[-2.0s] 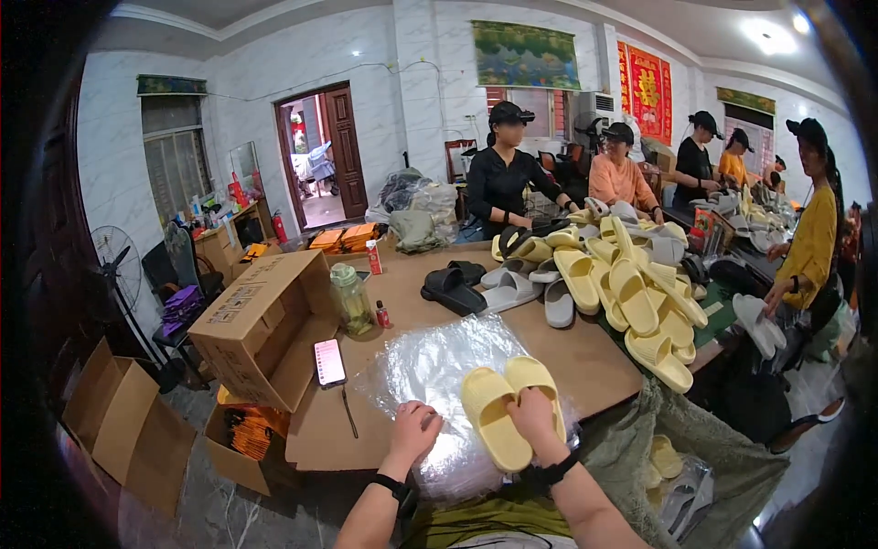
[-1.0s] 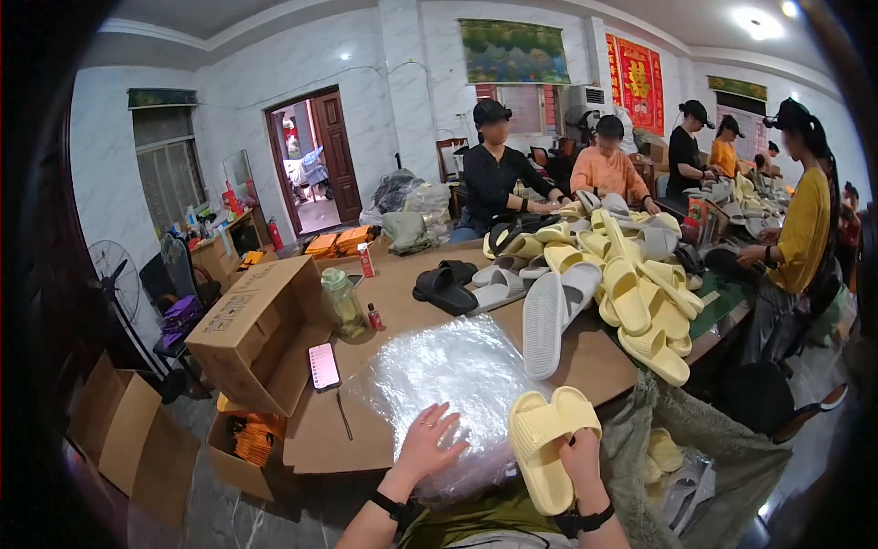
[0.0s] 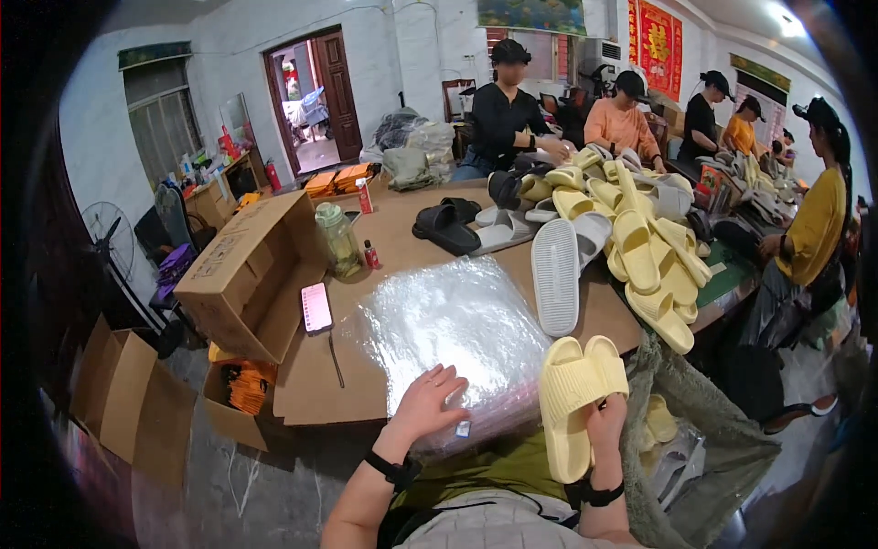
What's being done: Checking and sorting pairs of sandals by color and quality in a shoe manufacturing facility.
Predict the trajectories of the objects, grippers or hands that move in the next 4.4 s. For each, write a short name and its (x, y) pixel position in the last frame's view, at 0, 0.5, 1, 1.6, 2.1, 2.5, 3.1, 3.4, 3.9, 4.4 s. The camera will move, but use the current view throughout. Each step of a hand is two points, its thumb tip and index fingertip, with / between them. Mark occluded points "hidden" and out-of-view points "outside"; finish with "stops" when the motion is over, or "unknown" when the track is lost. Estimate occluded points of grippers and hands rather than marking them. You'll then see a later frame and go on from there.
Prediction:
pair of yellow sandals: (580, 401) (567, 403) (521, 424) (498, 383) (482, 353) (483, 357) (481, 355) (484, 366) (614, 370) (688, 458)
clear plastic bag: (450, 343) (447, 349) (443, 347) (438, 368) (466, 366) (473, 367) (478, 361) (483, 369) (606, 381) (684, 467)
left hand: (466, 411)/(462, 379) (437, 375)/(447, 369) (454, 375)/(465, 363) (508, 426)/(522, 406) (464, 411)/(469, 378) (435, 365)/(430, 339) (439, 367)/(436, 341) (434, 367)/(424, 335) (425, 367)/(419, 345) (420, 368)/(416, 346)
right hand: (588, 398)/(594, 385) (575, 402)/(577, 385) (522, 429)/(532, 424) (506, 394)/(517, 388) (484, 380)/(500, 351) (513, 449)/(503, 436) (475, 350)/(488, 345) (483, 363)/(493, 362) (618, 385)/(627, 381) (685, 458)/(688, 458)

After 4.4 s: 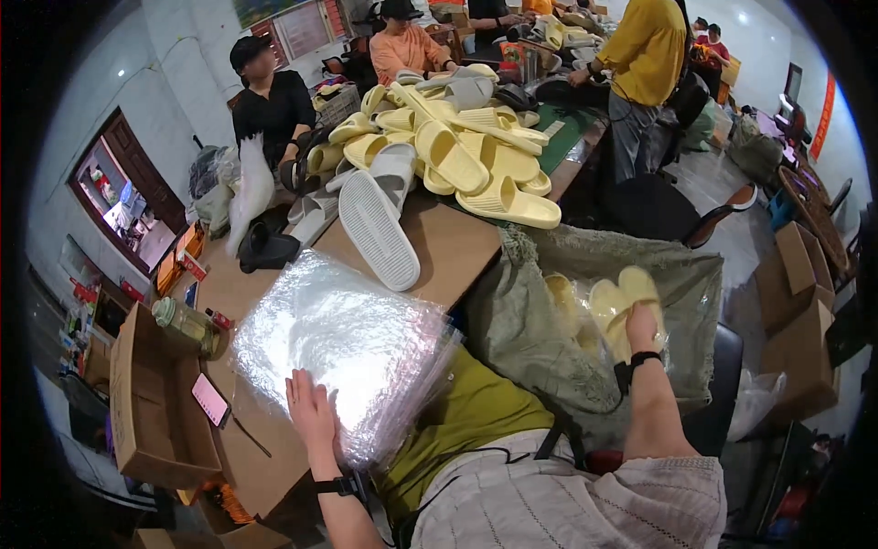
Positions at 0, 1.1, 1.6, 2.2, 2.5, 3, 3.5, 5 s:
pair of yellow sandals: (626, 310) hidden (577, 323) stops
clear plastic bag: (628, 318) hidden hidden hidden (600, 328) stops
light gray sandal: (377, 229) (377, 229) (377, 229) (377, 229) (377, 229) (377, 229) (373, 231) (330, 391)
light gray sandal: (394, 172) (394, 172) (394, 172) (394, 172) (394, 172) (394, 172) (394, 172) (378, 327)
left hand: (315, 394)/(299, 377) (335, 382)/(312, 372) (339, 377)/(313, 365) (337, 377)/(318, 365) (328, 389)/(310, 377) (331, 381)/(310, 367) (333, 381)/(310, 369) (317, 384)/(309, 375)
right hand: (623, 311)/(627, 308) (549, 289)/(561, 289) (421, 276)/(437, 240) (186, 397)/(112, 321) unknown

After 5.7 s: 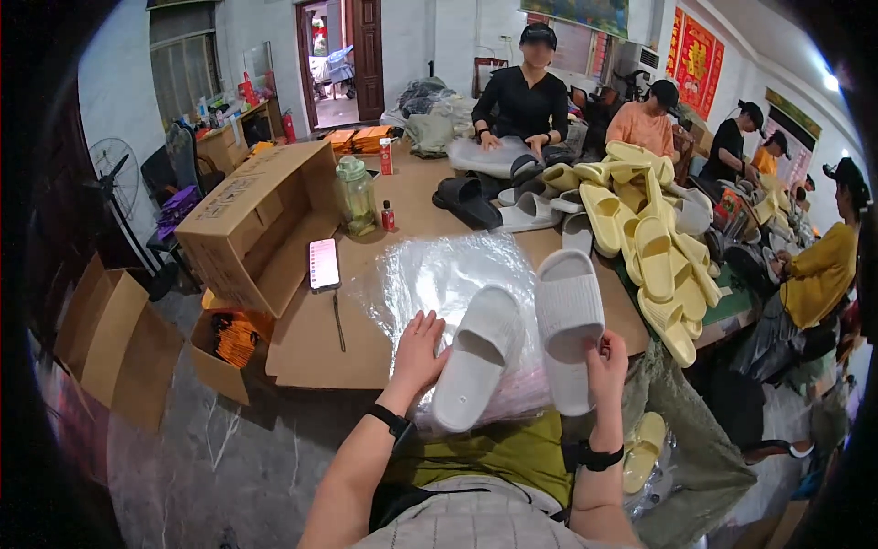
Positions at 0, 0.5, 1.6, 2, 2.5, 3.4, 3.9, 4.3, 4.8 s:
light gray sandal: (476, 357) (439, 338) (453, 347) (427, 332) (410, 332) (439, 315) (447, 324) (443, 327) (439, 326)
light gray sandal: (571, 327) (488, 338) (506, 360) (504, 345) (504, 345) (504, 345) (507, 323) (500, 328) (497, 325)
left hand: (449, 348)/(438, 321) (423, 330)/(442, 323) (425, 322)/(450, 324) (421, 330)/(443, 324) (415, 345)/(431, 333) (452, 359)/(447, 336) (448, 350)/(446, 333) (446, 341)/(444, 323) (439, 340)/(439, 321)
right hand: (585, 346)/(593, 334) (446, 353)/(471, 316) (507, 334)/(512, 327) (421, 393)/(443, 336) (411, 400)/(436, 378) (441, 397)/(435, 370) (467, 354)/(485, 337) stops

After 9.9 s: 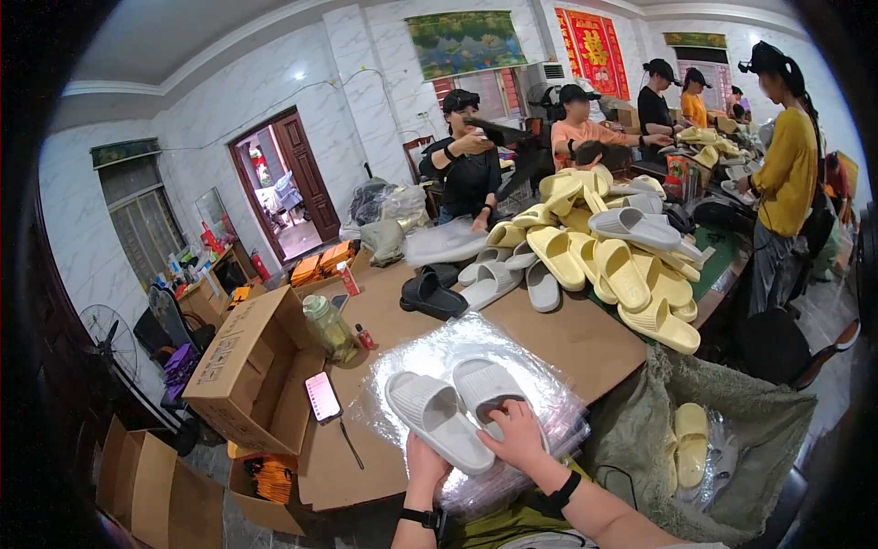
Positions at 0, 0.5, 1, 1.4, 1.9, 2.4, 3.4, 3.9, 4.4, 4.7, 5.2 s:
light gray sandal: (438, 421) (439, 421) (448, 417) (448, 416) (449, 413) (519, 415) (559, 434) (555, 444) (554, 438) (521, 473) (557, 442)
light gray sandal: (494, 399) (493, 398) (496, 391) (502, 395) (489, 377) (560, 382) (596, 401) (592, 407) (600, 387) (565, 422) (587, 394)
clear plastic bag: (466, 351) (466, 351) (466, 351) (466, 351) (466, 351) (466, 351) (466, 351) (466, 351) (456, 403) (461, 396) (465, 404)
left hand: (454, 441)/(445, 426) (456, 438)/(446, 424) (457, 436)/(450, 421) (457, 436)/(449, 419) (458, 436)/(451, 421) (465, 433)/(445, 412) (495, 456)/(488, 431) (505, 465)/(489, 426) (473, 418)/(480, 406) (484, 422)/(490, 409) (497, 448)/(495, 430)
right hand: (481, 434)/(492, 415) (483, 432)/(493, 414) (462, 421)/(488, 403) (482, 414)/(503, 410) (458, 401)/(478, 394) (540, 404)/(554, 406) (587, 429)/(591, 426) (582, 435)/(584, 432) (588, 437)/(590, 419) (566, 467)/(562, 451) (585, 436)/(586, 425)

